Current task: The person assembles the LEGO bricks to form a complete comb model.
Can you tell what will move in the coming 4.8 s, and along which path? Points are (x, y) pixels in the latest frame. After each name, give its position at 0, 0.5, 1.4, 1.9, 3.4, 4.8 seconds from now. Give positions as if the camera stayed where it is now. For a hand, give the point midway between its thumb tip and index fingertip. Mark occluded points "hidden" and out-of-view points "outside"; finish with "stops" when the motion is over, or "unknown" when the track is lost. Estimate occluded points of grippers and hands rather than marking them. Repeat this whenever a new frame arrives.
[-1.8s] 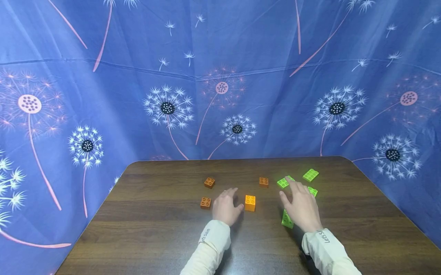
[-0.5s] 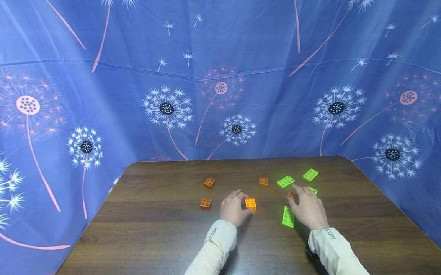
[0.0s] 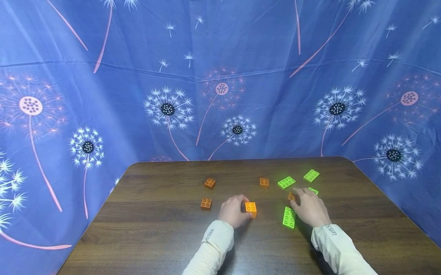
dark orange square LEGO brick: (291, 197) (291, 197) (288, 196) (283, 192) (258, 199) (251, 206)
right hand: (298, 197) (297, 199) (293, 197) (287, 194) (261, 202) (255, 208)

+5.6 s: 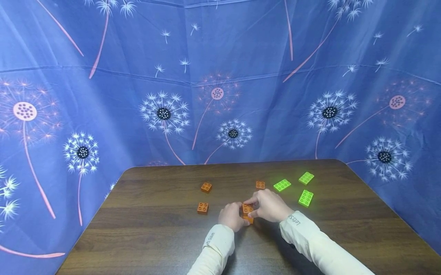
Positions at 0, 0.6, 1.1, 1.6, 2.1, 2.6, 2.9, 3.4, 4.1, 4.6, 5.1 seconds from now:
right hand: (252, 213) (251, 212) (251, 213) (252, 211) (258, 209) (264, 206) (270, 204) (277, 203) (285, 207) (291, 214) (290, 221)

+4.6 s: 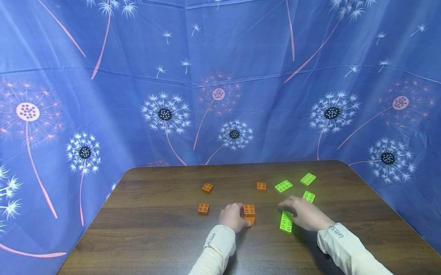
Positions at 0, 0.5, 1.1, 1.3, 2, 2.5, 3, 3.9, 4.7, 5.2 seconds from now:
lime green rectangular LEGO brick: (287, 222) (285, 221) (281, 222) (282, 221) (276, 212) (272, 208) (269, 206) (262, 205) (257, 207) (257, 208)
right hand: (292, 215) (292, 223) (285, 226) (286, 226) (280, 214) (275, 210) (273, 207) (266, 206) (261, 208) (260, 208)

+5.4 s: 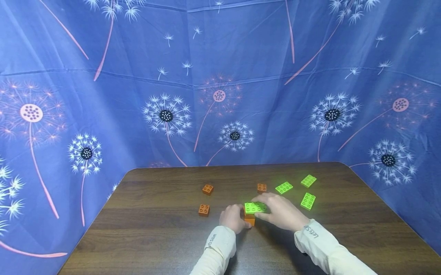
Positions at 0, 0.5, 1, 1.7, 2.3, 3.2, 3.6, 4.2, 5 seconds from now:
left hand: (253, 221) (253, 222) (253, 221) (252, 220) (253, 221) (251, 220) (244, 219) (236, 214) (221, 213)

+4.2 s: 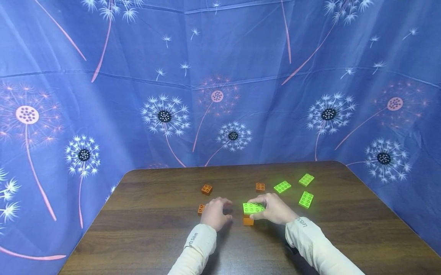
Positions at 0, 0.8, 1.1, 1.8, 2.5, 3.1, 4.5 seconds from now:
dark orange square LEGO brick: (201, 209) (201, 209) (201, 209) (205, 210) (207, 211) (213, 208) (232, 199)
left hand: (235, 213) (220, 213) (216, 213) (211, 214) (212, 216) (219, 212) (238, 202)

